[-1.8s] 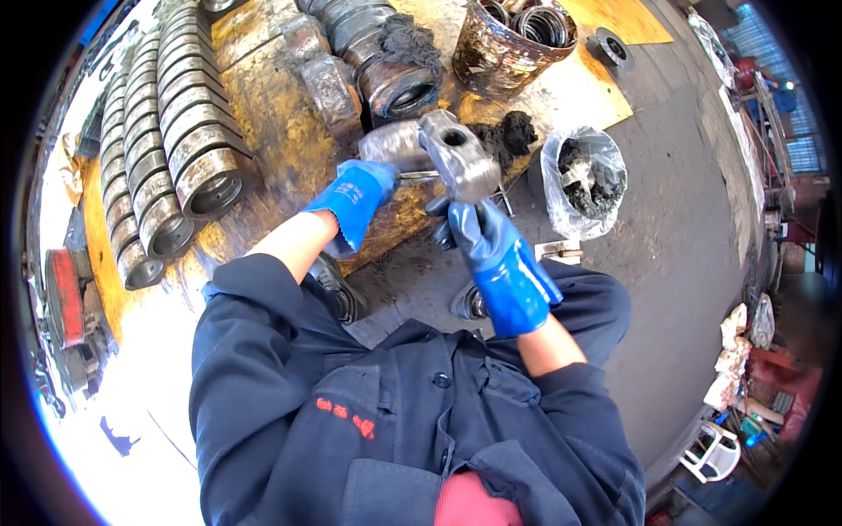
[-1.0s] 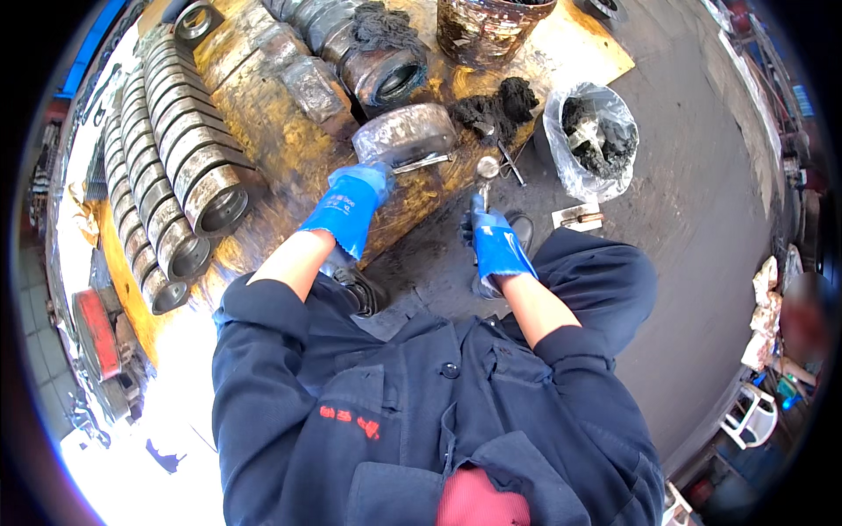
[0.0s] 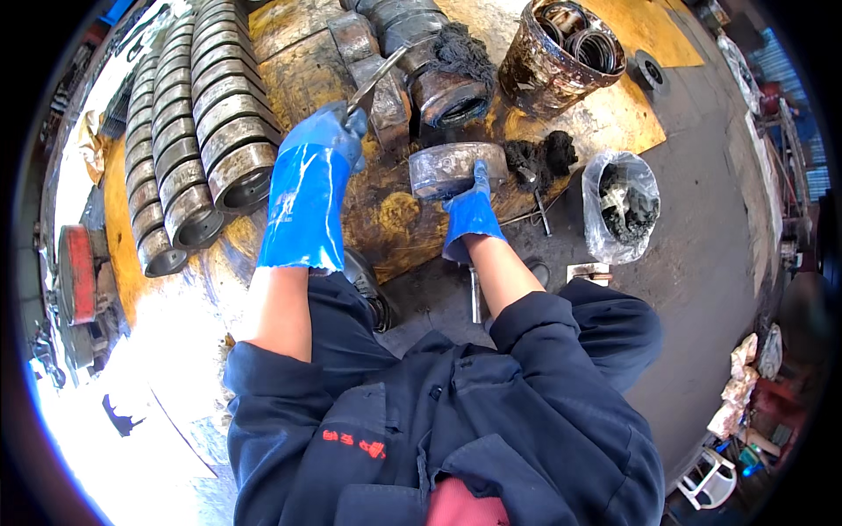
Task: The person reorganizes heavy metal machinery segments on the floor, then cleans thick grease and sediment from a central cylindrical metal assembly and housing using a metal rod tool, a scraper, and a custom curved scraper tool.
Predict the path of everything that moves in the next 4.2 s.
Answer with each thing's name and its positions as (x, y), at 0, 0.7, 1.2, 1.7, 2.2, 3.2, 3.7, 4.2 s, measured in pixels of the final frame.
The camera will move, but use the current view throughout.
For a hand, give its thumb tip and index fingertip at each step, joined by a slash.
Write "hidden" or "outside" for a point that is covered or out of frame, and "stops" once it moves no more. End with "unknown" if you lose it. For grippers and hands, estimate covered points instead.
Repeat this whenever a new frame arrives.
steel hammer: (474, 289) (474, 289) (481, 275) (471, 263) (489, 248) (525, 220) (520, 215) (567, 226)
flat metal scraper with bolt T-handle: (374, 84) (402, 90) (449, 132) (467, 156) (475, 165) (461, 187) (453, 212) (479, 203)
left hand: (355, 124)/(347, 129) (375, 128)/(360, 126) (441, 160)/(425, 162) (427, 181)/(431, 174) (453, 180)/(438, 175) (438, 196)/(437, 187) (430, 214)/(424, 210) (456, 214)/(439, 206)
right hand: (483, 159)/(464, 162) (468, 141)/(449, 146) (473, 247)/(481, 251) (461, 298)/(466, 297) (467, 262)/(472, 267) (501, 211)/(482, 232) (501, 219)/(480, 240) (566, 239)/(579, 240)

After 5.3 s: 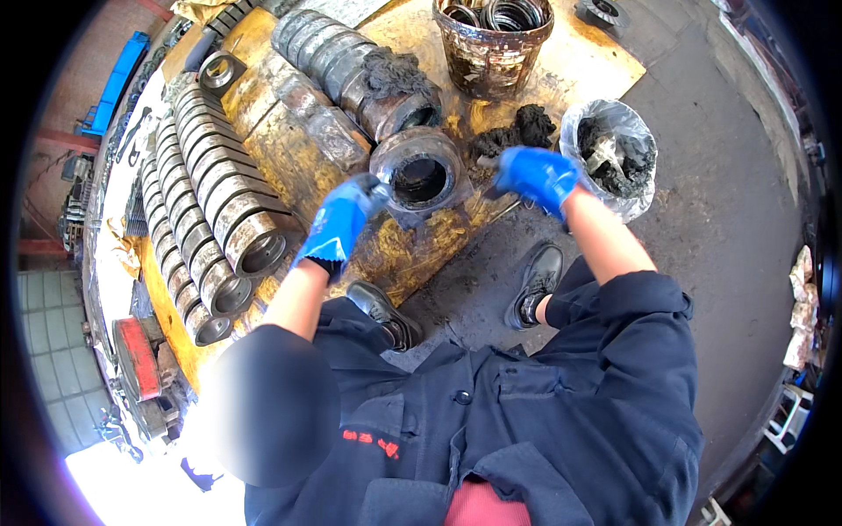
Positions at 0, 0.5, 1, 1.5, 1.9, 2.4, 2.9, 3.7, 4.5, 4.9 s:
flat metal scraper with bolt T-handle: (491, 163) (487, 149) (481, 167) (459, 167) (454, 165) (452, 158) (450, 155) (450, 201) (424, 213) (442, 221)
heavy round metal housing: (418, 172) (420, 176) (429, 174) (434, 199) stops
thin greasy metal ring: hidden hidden hidden (410, 174) (410, 174) (406, 167) (397, 166) (385, 185) stops
left hand: (390, 190)/(380, 185) (390, 141)/(372, 146) (397, 159)/(381, 154) (398, 187)/(392, 188) (377, 189)/(391, 201) (385, 182)/(401, 189) (373, 176)/(384, 176) (367, 195)/(367, 197) stops
right hand: (491, 184)/(500, 176) (500, 134)/(494, 143) (488, 155)/(486, 159) (479, 153)/(480, 158) (475, 149)/(475, 151) (467, 141)/(468, 146) (472, 131)/(475, 143) (489, 192)/(484, 200) (456, 204)/(450, 211) (481, 212)/(478, 222)

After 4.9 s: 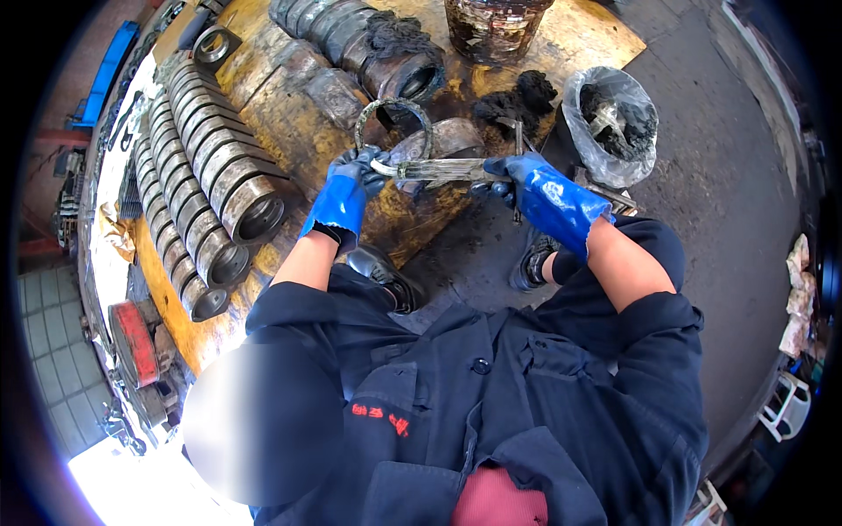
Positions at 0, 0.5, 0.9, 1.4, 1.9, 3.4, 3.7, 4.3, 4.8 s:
flat metal scraper with bolt T-handle: (453, 170) (456, 197) (462, 171) (443, 139) (435, 112) (671, 242) (527, 101) (409, 174) (437, 152)
thin greasy metal ring: (393, 135) (397, 146) (394, 149) (388, 144) (384, 136) (430, 128) (394, 129) (387, 131) (394, 127)
left hand: (373, 147)/(375, 148) (390, 159)/(391, 162) (383, 159)/(387, 159) (367, 155)/(373, 155) (366, 141)/(370, 144) (363, 126)/(365, 128) (364, 128)/(370, 127) (364, 130)/(369, 134) (358, 134)/(372, 129)
right hand: (491, 160)/(488, 171) (482, 218)/(473, 198) (498, 203)/(480, 177) (497, 159)/(471, 147) (494, 131)/(465, 116) (672, 203)/(663, 199) (575, 129)/(565, 120) (475, 203)/(444, 181) (479, 177)/(443, 146)

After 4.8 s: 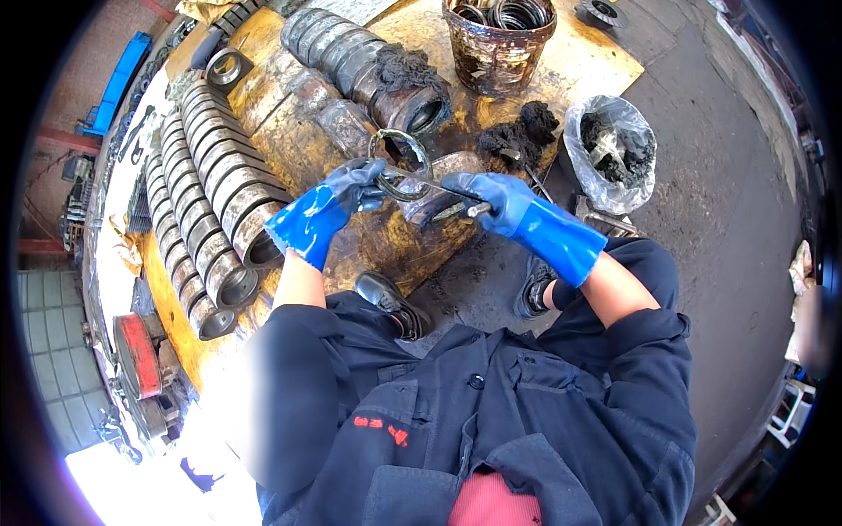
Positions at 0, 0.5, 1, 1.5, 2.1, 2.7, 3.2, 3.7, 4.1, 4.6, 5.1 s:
flat metal scraper with bolt T-handle: (441, 188) (404, 193) (406, 180) (442, 167) (422, 185) (477, 145) (433, 172) (625, 132) (614, 185) (639, 186) (657, 215)
thin greasy metal ring: (400, 164) (397, 164) (397, 168) (401, 171) (402, 174) (400, 159) (377, 123) (399, 157) stops
left hand: (366, 170)/(379, 165) (378, 176)/(383, 166) (388, 179)/(385, 177) (393, 188)/(389, 183) (383, 189)/(374, 182) (380, 183)/(379, 173) (362, 147)/(362, 144) (379, 171)/(381, 168) (377, 174)/(374, 173) (377, 167)/(374, 166) (383, 168)/(378, 165)
right hand: (480, 211)/(446, 182) (462, 249)/(431, 207) (439, 236)/(426, 194) (450, 187)/(449, 175) (439, 210)/(432, 192) (494, 158)/(484, 161) (473, 178)/(463, 179) (649, 145)/(642, 144) (632, 199)/(627, 200) (648, 198)/(647, 198) (673, 242)/(669, 238)

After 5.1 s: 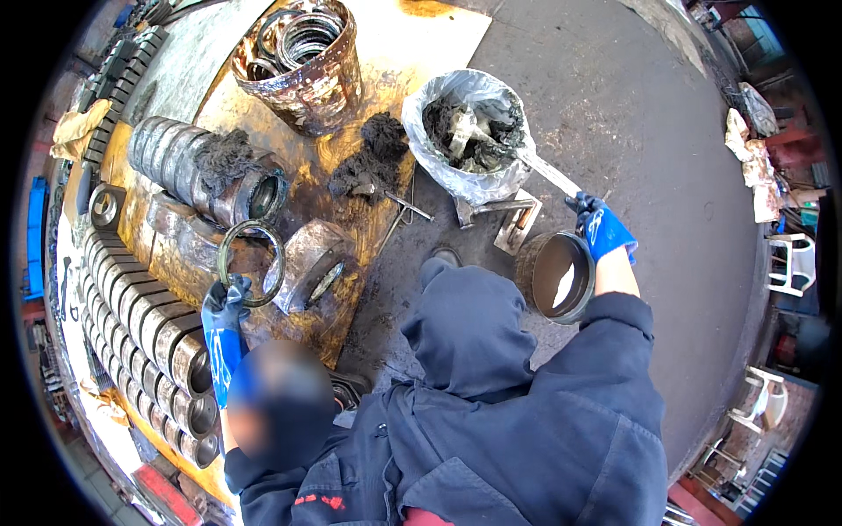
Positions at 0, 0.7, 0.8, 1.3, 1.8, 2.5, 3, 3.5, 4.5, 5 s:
flat metal scraper with bolt T-handle: (553, 175) (492, 170) (510, 188) (384, 152) (240, 229) (273, 243) (251, 290) (234, 292) (237, 297) (299, 308)
thin greasy metal ring: (250, 263) (251, 264) (257, 260) (230, 257) (224, 242) (240, 273) (227, 304) (203, 257) (190, 267) (256, 280)
left hand: (240, 283)/(237, 278) (242, 282)/(241, 279) (248, 277)/(248, 275) (222, 274)/(226, 266) (218, 279)/(230, 268) (213, 260)/(203, 258) (198, 298)/(206, 302) (192, 294)/(199, 285) (183, 292)/(189, 283) (243, 298)/(251, 293)
right hand: (582, 195)/(575, 193) (514, 209)/(506, 190) (531, 223)/(520, 204) (439, 127)/(431, 154) (292, 198)/(275, 221) (288, 214)/(291, 230) (268, 244)/(277, 260) (263, 263)/(262, 275) (261, 285)/(269, 291) (341, 335)/(325, 312)

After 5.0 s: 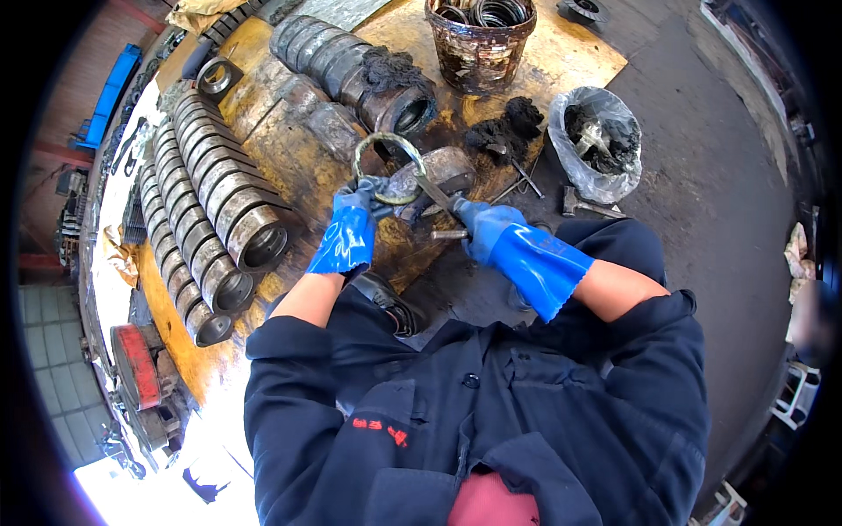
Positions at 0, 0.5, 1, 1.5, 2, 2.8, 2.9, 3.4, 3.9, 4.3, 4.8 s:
flat metal scraper with bolt T-handle: (438, 196) (444, 199) (442, 177) (407, 156) (378, 174) (434, 100) (471, 64) (614, 179) (640, 179) (413, 138) (389, 163)
thin greasy metal ring: (389, 168) (394, 187) (394, 183) (394, 181) (379, 154) (389, 135) (382, 150) (379, 165) (384, 162) (378, 164) (381, 184)
left hand: (367, 179)/(378, 178) (372, 198)/(383, 199) (365, 194)/(378, 193) (364, 188)/(375, 188) (359, 162)/(363, 164) (366, 146)/(374, 152) (370, 153)/(376, 160) (366, 170)/(362, 169) (368, 169)/(368, 169) (361, 162)/(364, 159) (367, 182)/(370, 169)
right hand: (467, 233)/(459, 210) (482, 227)/(472, 212) (488, 200)/(467, 184) (467, 176)/(436, 159) (443, 226)/(412, 187) (451, 123)/(445, 110) (502, 94)/(495, 82) (634, 196)/(621, 191) (662, 188)/(652, 190) (483, 158)/(462, 140) (431, 178)/(440, 172)

